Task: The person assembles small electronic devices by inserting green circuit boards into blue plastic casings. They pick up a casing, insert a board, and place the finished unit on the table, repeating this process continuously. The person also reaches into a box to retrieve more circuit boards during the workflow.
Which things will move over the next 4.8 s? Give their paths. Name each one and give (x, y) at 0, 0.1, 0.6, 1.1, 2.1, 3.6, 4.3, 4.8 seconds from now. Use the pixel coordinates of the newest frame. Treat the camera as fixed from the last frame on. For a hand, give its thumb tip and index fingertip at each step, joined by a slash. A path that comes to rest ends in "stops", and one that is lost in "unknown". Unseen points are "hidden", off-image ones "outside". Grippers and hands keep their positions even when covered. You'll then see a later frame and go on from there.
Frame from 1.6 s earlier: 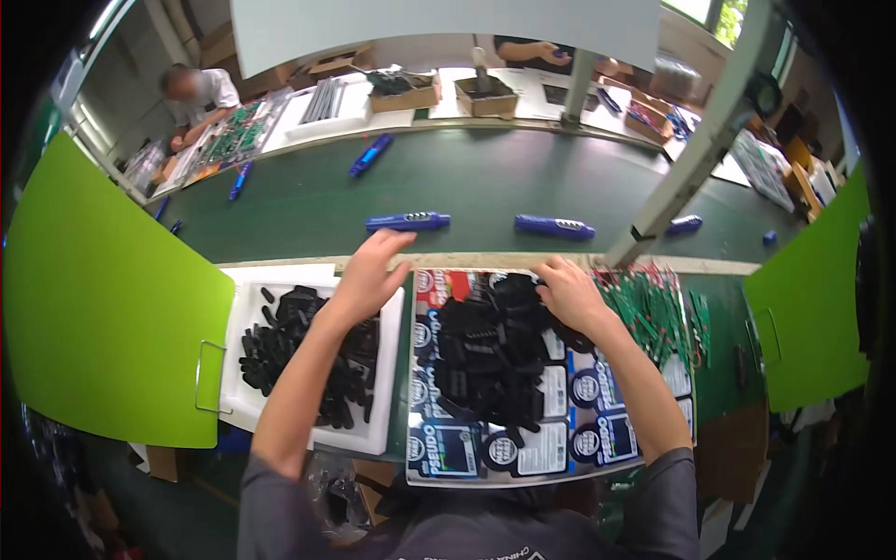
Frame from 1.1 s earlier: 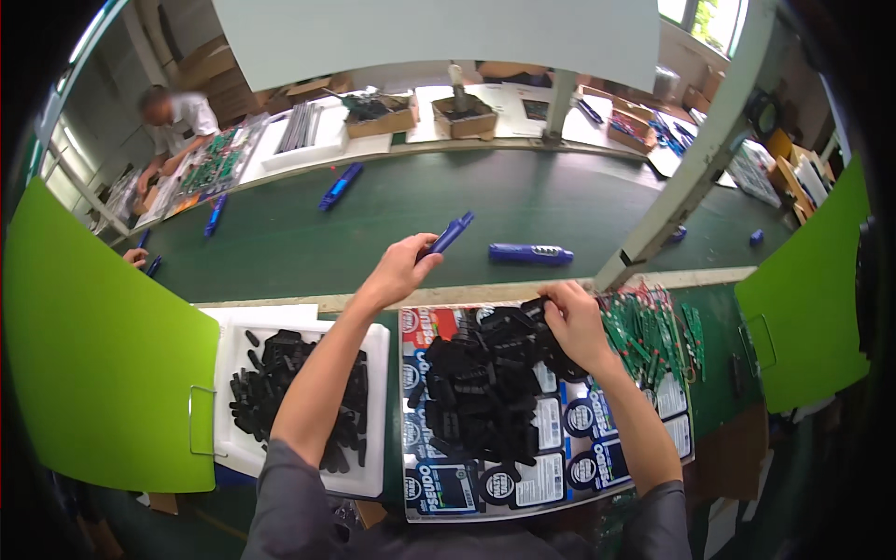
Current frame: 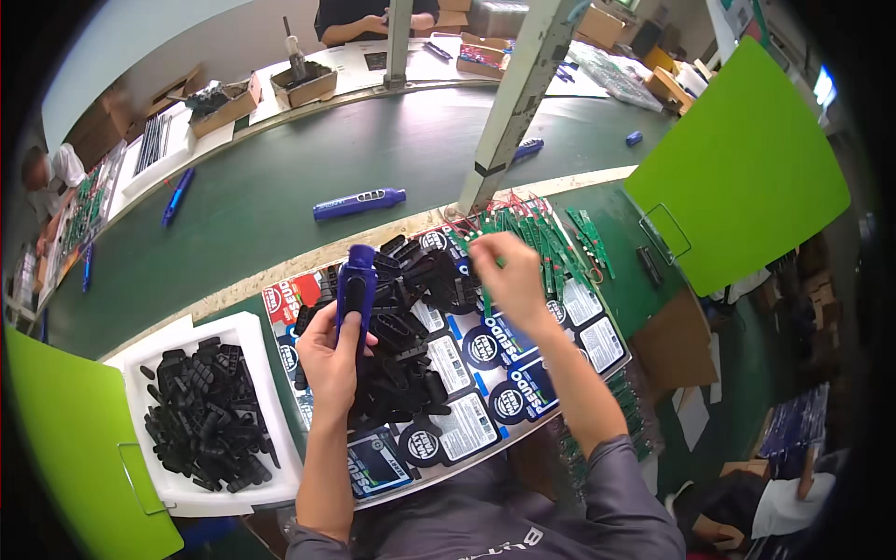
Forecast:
blue plastic casing: (356, 298) (361, 298) (357, 298) (357, 305) (366, 313) stops
green circuit board with red wires: hidden hidden (513, 231) (370, 321) (365, 329) (367, 326) (360, 335) (363, 336)
left hand: (361, 315)/(359, 300) (363, 313)/(361, 297) (362, 315)/(362, 294) (338, 311)/(358, 285) (350, 316)/(366, 290) (352, 316)/(372, 293) (345, 313)/(373, 293) (345, 312)/(373, 303)
right hand: (467, 257)/(469, 247) (494, 247)/(498, 240) (514, 224)/(513, 197) (384, 305)/(382, 282) (380, 300)/(373, 278) (369, 283)/(371, 273) (370, 301)/(365, 284) (379, 301)/(372, 285)

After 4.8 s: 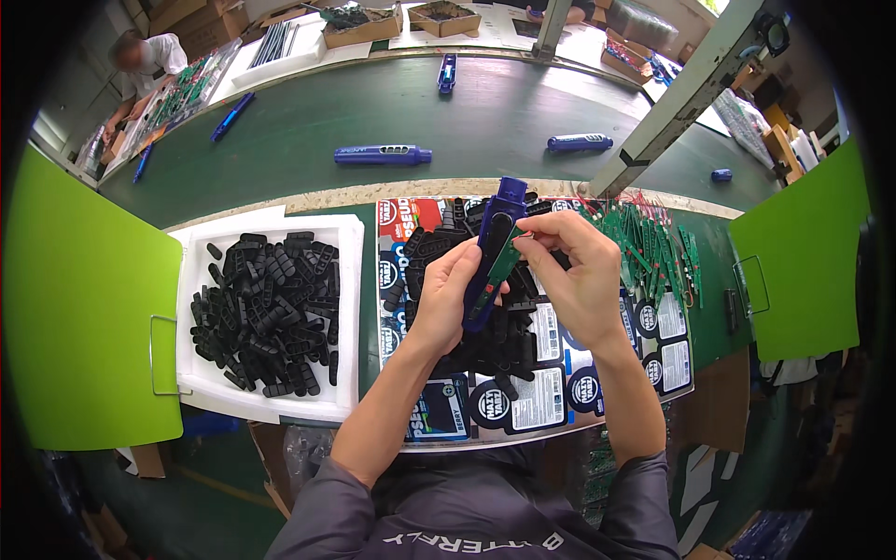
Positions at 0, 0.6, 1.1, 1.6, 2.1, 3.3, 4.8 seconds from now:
blue plastic casing: (491, 253) (495, 257) (491, 253) (493, 256) (493, 261) (509, 255) (359, 128)
green circuit board with red wires: (494, 273) (493, 277) (485, 272) (489, 274) (490, 279) (511, 255) (359, 128)
left hand: (475, 246)/(502, 246) (480, 247)/(504, 239) (476, 245)/(502, 232) (478, 247)/(504, 240) (478, 248)/(507, 242) (501, 264)/(514, 244) (327, 150)/(329, 128)
right hand: (522, 243)/(522, 225) (522, 241)/(521, 224) (517, 250)/(512, 234) (514, 247)/(512, 229) (516, 244)/(513, 227) (519, 242)/(528, 215) (462, 245)/(460, 229)

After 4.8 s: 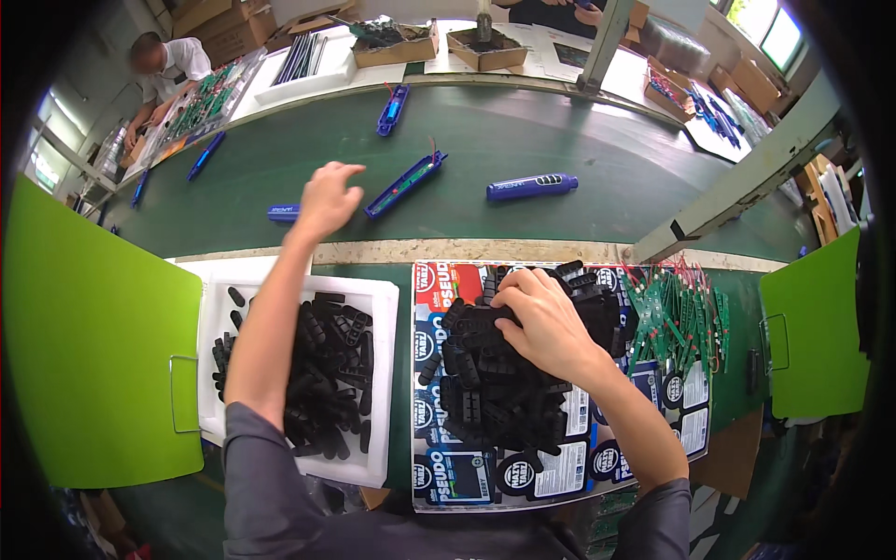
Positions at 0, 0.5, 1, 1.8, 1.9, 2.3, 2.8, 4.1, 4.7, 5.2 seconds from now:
blue plastic casing: (291, 213) (327, 172) (558, 308) (587, 341) (585, 340) (590, 344) (555, 347) (561, 347) (568, 371) (573, 371)
green circuit board with red wires: hidden hidden hidden hidden hidden hidden hidden (638, 354) (575, 402) (577, 404)
black rubber button pad: hidden (567, 273) (571, 309) (593, 343) (593, 342) (573, 340) (550, 337) (560, 336) (575, 350) (579, 349)
left hand: (355, 191)/(358, 165) (328, 195)/(322, 174) (550, 323)/(554, 302) (574, 355)/(574, 338) (571, 356)/(571, 341) (560, 353)/(560, 342) (544, 358)/(546, 351) (556, 361)/(559, 349) (548, 364)/(569, 347) (554, 365)/(575, 347)
right hand: (500, 321)/(500, 303) (553, 301)/(557, 289) (586, 303)/(593, 298) (602, 344)/(612, 339) (604, 342)/(613, 339) (596, 336)/(638, 321) (636, 298)/(649, 290) (667, 339)/(670, 316) (599, 386)/(604, 358) (600, 388)/(603, 361)

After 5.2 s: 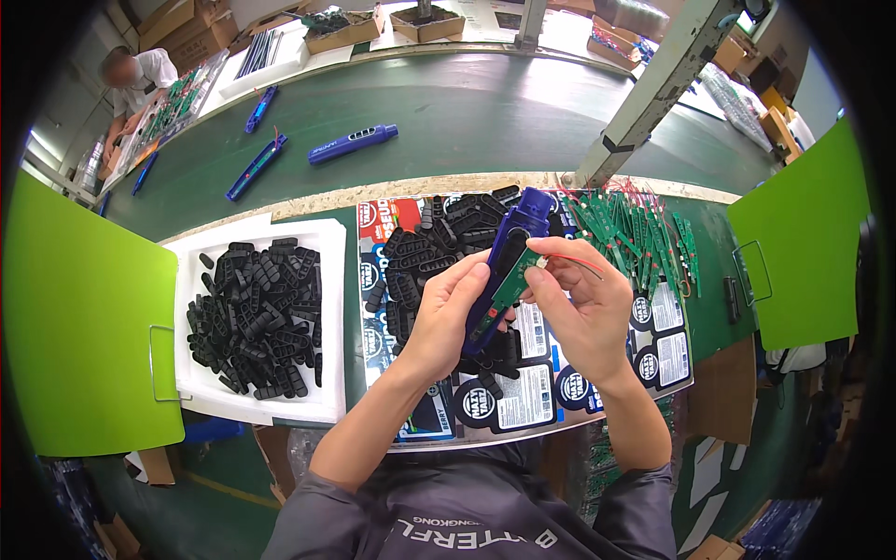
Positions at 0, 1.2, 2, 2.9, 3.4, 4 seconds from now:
blue plastic casing: (504, 266) (532, 268) (425, 116) (328, 133) stops
blue plastic casing: (353, 143) (353, 143) (353, 143) (356, 91) (530, 248) (543, 261)
green circuit board with red wires: (507, 291) (532, 265) (426, 115) (328, 133) stops
black rubber button pad: hidden hidden hidden (516, 208) (529, 236) (525, 264)
left hand: (484, 262)/(510, 251) (517, 284)/(528, 256) (414, 140)/(415, 128) (349, 106)/(349, 102) (512, 267)/(522, 237) (509, 277)/(513, 261)
right hand: (530, 274)/(525, 242) (535, 259)/(563, 208) (495, 243)/(491, 226) (524, 220)/(522, 203) (544, 226)/(547, 214) (527, 258)/(545, 232)

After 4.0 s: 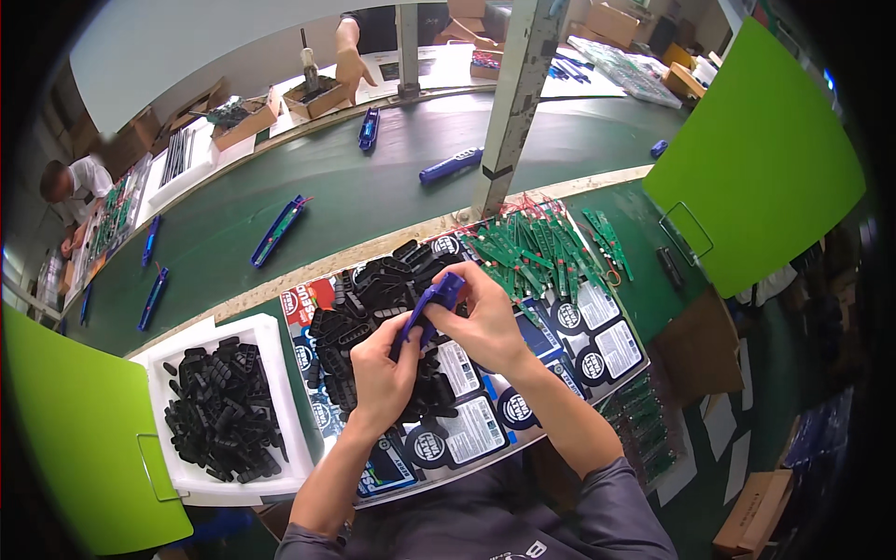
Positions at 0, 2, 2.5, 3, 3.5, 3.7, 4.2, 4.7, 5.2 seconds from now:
blue plastic casing: (423, 314) (371, 331) (388, 334) (393, 324) (286, 266) (275, 225) (247, 227) stops
blue plastic casing: (454, 165) (454, 165) (454, 165) (454, 165) (454, 165) (454, 165) (454, 165) (360, 170) (417, 246)
green circuit board with red wires: hidden (377, 348) (379, 347) (387, 319) (278, 260) (274, 220) (251, 218) stops
black rubber button pad: (427, 314) (409, 307) hidden hidden hidden hidden hidden hidden hidden
black rubber button pad: hidden hidden hidden hidden hidden hidden hidden (427, 317) (454, 266)
left hand: (417, 329)/(418, 314) (388, 317)/(411, 296) (402, 322)/(424, 301) (419, 332)/(421, 301) (318, 258)/(327, 247) (285, 229)/(286, 217) (275, 235)/(265, 207) (365, 200)/(361, 179) (416, 276)/(418, 262)
right hand: (425, 309)/(437, 280) (426, 320)/(420, 297) (427, 316)/(422, 292) (420, 309)/(440, 262) (437, 290)/(436, 279) (409, 330)/(412, 318) (409, 346)/(400, 326) (425, 328)/(430, 311) (466, 259)/(463, 247)

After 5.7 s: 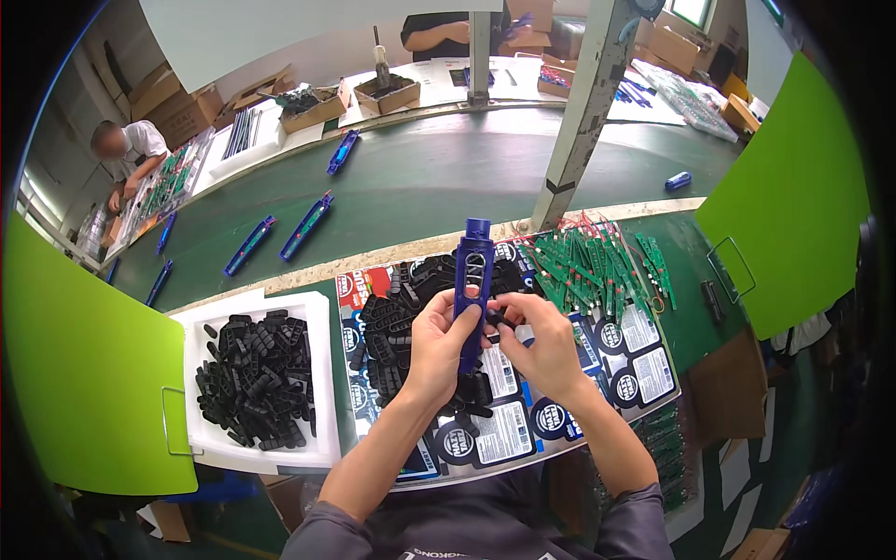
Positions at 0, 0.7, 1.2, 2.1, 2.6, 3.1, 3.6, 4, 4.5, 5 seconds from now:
blue plastic casing: (472, 288) (478, 293) (489, 300) (453, 300) (438, 301) (453, 302) (451, 306) (456, 306) (465, 311) (475, 304)
green circuit board with red wires: hidden hidden hidden hidden (560, 266) (484, 324) (471, 330) (474, 328) (475, 326) (484, 308)
black rubber button pad: (498, 319) (486, 293) (475, 296) (457, 300) (459, 294) (470, 291) (468, 294) (475, 293) (483, 295) hidden
left hand: (477, 303)/(478, 292) (483, 316)/(485, 295) (476, 323)/(477, 312) (454, 317)/(459, 315) (456, 311)/(462, 303) (443, 309)/(466, 291) (441, 312)/(464, 295) (444, 311)/(467, 294) (454, 314)/(474, 297) (478, 329)/(483, 298)
right hand: (507, 322)/(504, 302) (500, 291)/(504, 280) (493, 299)/(542, 247) (557, 252)/(550, 237) (575, 231)/(576, 218) (506, 309)/(514, 284) (492, 315)/(494, 295) (495, 312)/(496, 295) (494, 310)/(494, 291) (495, 297)/(524, 245)

